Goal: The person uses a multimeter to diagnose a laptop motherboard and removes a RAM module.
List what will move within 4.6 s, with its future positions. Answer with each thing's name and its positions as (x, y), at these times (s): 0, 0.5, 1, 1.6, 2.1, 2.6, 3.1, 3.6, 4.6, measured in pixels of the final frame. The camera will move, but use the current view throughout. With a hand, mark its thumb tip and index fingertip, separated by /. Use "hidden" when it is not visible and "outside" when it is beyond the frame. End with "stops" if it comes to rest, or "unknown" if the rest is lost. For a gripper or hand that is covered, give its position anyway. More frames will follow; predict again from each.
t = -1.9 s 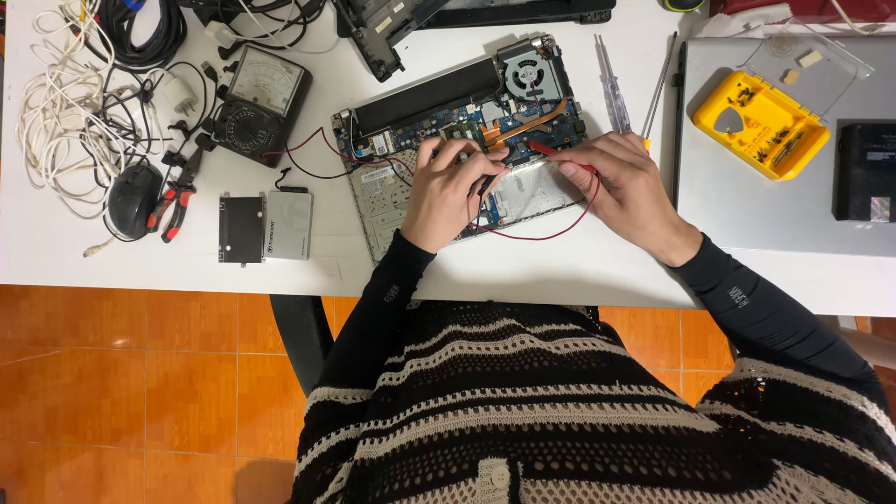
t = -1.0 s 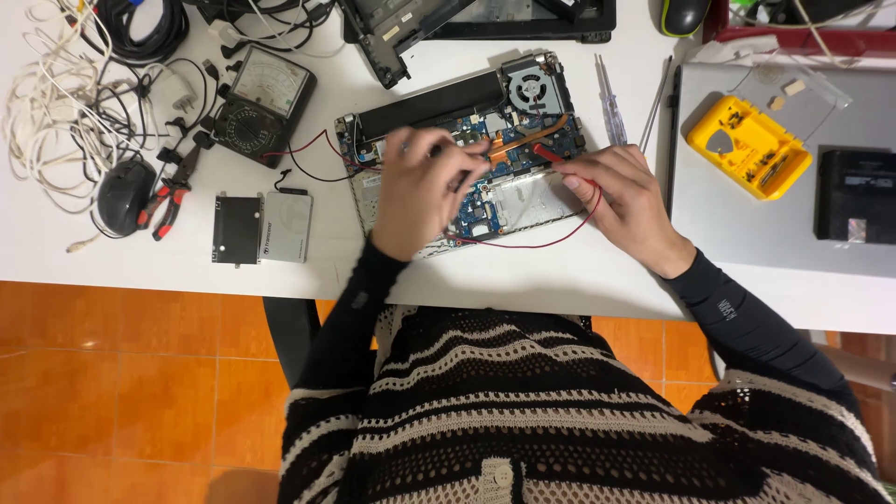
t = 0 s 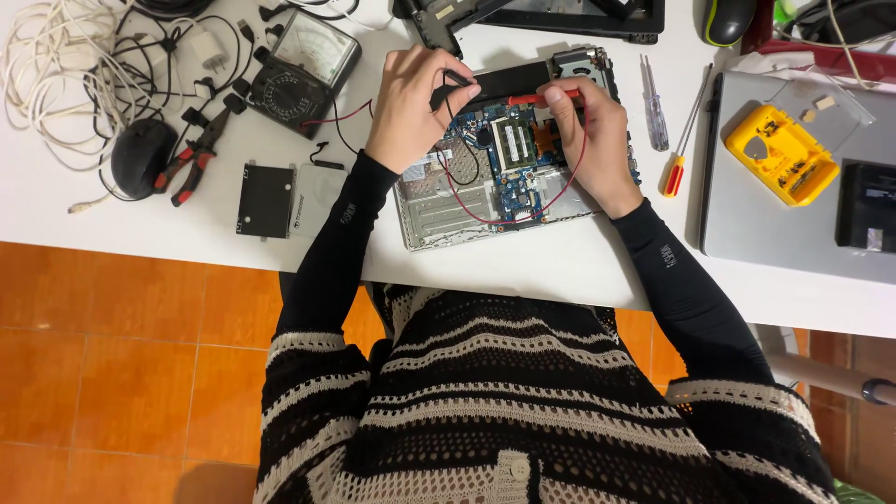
red multimeter probe: (536, 98) (533, 94) (508, 66) (507, 65) (508, 62) (509, 62) (503, 64) (507, 59) (509, 59)
black multimeter probe: (456, 80) (458, 83) (453, 83) (456, 77) (457, 74) (467, 71) (473, 87) (478, 73) (478, 73)
right hand: (549, 93)/(545, 92) (541, 91)/(541, 88) (497, 58)/(510, 51) (498, 49)/(517, 56) (499, 47)/(513, 56) (498, 49)/(520, 58) (492, 49)/(493, 20) (496, 46)/(493, 11) (499, 43)/(495, 22)

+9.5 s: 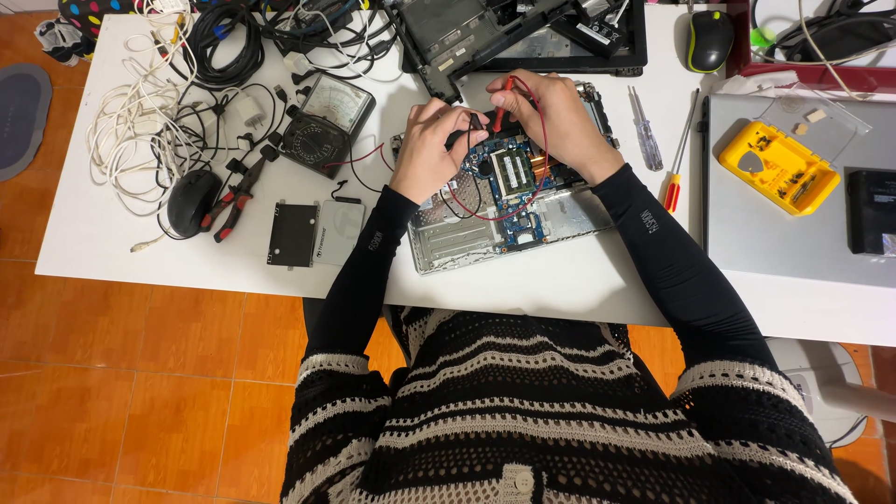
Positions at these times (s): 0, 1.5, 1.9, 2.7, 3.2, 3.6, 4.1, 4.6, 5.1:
red multimeter probe: (501, 109) (502, 110) (503, 111) (499, 113) (496, 113) (499, 114) (498, 100) (502, 97) (446, 143)
black multimeter probe: (475, 122) (474, 123) (471, 119) (410, 96) (388, 116) (379, 118) (391, 127) (390, 123) (394, 129)
left hand: (485, 133)/(480, 122) (484, 135)/(479, 123) (484, 130)/(478, 118) (428, 109)/(420, 101) (406, 132)/(398, 120) (396, 132)/(391, 120) (408, 141)/(402, 134) (407, 138)/(401, 125) (411, 146)/(404, 133)
right hand: (493, 94)/(492, 91) (491, 104)/(500, 100) (490, 106)/(499, 101) (489, 107)/(497, 105) (485, 107)/(498, 105) (487, 107)/(502, 105) (491, 92)/(496, 87) (500, 90)/(505, 86) (437, 138)/(441, 132)

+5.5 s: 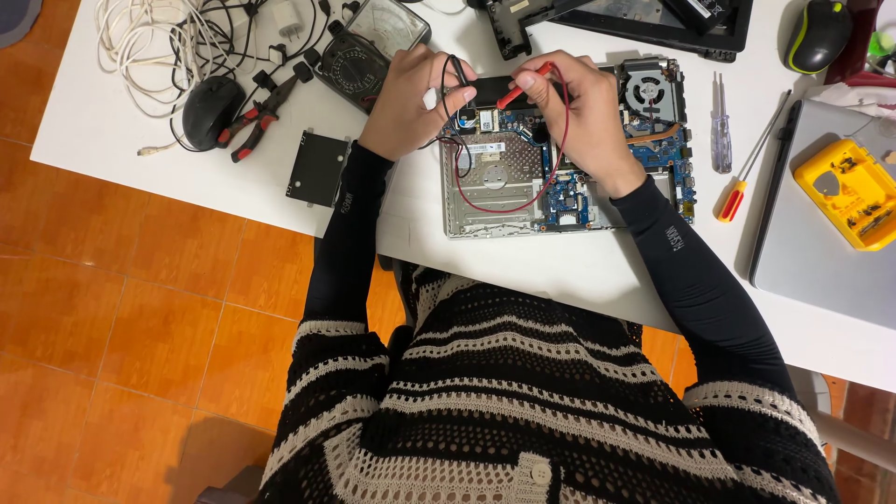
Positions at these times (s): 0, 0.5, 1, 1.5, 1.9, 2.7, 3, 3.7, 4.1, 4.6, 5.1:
red multimeter probe: (519, 90) (504, 106) (504, 105) (505, 107) (534, 78) (524, 99) (521, 101) stops
black multimeter probe: (459, 73) (460, 74) (461, 72) (462, 75) (455, 65) (468, 69) (477, 75) (480, 84) stops
left hand: (474, 97)/(468, 83) (475, 97)/(468, 81) (476, 96)/(469, 79) (476, 97)/(467, 80) (472, 88)/(465, 72) (483, 92)/(475, 87) (491, 95)/(484, 82) (495, 101)/(486, 89) stops
right hand: (518, 79)/(522, 74) (501, 97)/(504, 91) (501, 100)/(508, 94) (502, 101)/(506, 98) (543, 71)/(537, 66) (518, 90)/(526, 85) (516, 93)/(522, 89) (508, 103)/(516, 92) (510, 103)/(515, 94) (512, 102)/(518, 93) (515, 101)/(523, 93)

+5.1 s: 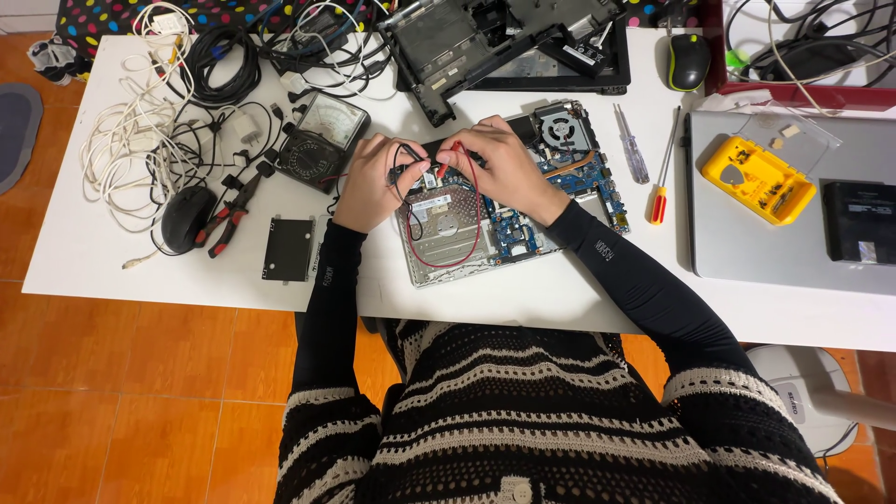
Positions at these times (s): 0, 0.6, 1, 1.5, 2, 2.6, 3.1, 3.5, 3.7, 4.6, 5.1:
red multimeter probe: (445, 165) (445, 167) (444, 166) (443, 167) (444, 167) (449, 144) (414, 160) (413, 172) stops
black multimeter probe: (412, 154) (412, 154) (410, 153) (410, 154) (410, 154) (360, 138) (358, 140) (362, 138) stops
left hand: (426, 165)/(419, 157) (426, 167)/(418, 158) (425, 166)/(418, 157) (425, 166)/(417, 159) (426, 167)/(416, 157) (376, 147)/(369, 135) (376, 150)/(368, 142) (378, 148)/(370, 141) (379, 147)/(371, 139) (385, 161)/(377, 150) (384, 159)/(378, 149)
right hand: (442, 162)/(447, 154) (441, 163)/(447, 155) (439, 163)/(447, 154) (439, 162)/(447, 154) (440, 163)/(448, 155) (449, 142)/(448, 140) (418, 170)/(415, 154) (415, 178)/(412, 166) (417, 179)/(415, 167) (419, 177)/(420, 171) (420, 178)/(425, 174)

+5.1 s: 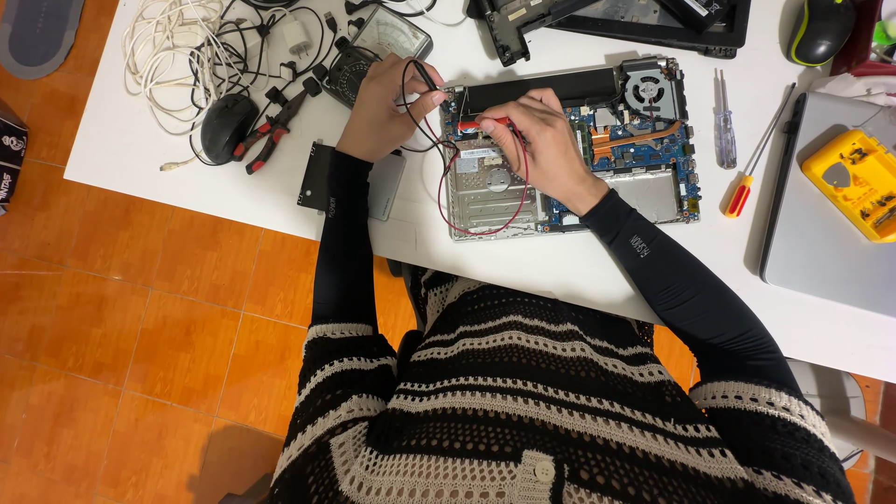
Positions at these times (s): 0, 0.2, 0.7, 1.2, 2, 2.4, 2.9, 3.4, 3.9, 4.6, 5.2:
red multimeter probe: (480, 125) (481, 126) (612, 83) (638, 165) (610, 187) (609, 187) (608, 187) (609, 188) (645, 154) (669, 112) (688, 113)
black multimeter probe: (426, 77) (427, 78) (448, 92) (532, 162) (544, 176) (548, 179) (548, 180) (547, 182) (522, 138) (564, 84) (556, 103)
left hand: (444, 98)/(439, 86) (447, 100)/(439, 88) (475, 101)/(469, 93) (550, 176)/(546, 162) (558, 195)/(556, 180) (560, 196)/(561, 182) (560, 197)/(560, 184) (558, 200)/(563, 188) (540, 152)/(533, 139) (585, 96)/(581, 82) (572, 117)/(569, 107)
right hand: (482, 127)/(487, 122) (482, 132)/(488, 124) (632, 91)/(626, 84) (647, 164)/(646, 162) (615, 185)/(621, 188) (610, 188)/(619, 186) (609, 187)/(618, 186) (610, 186)/(619, 186) (658, 157)/(657, 154) (695, 106)/(680, 105) (707, 98)/(700, 104)

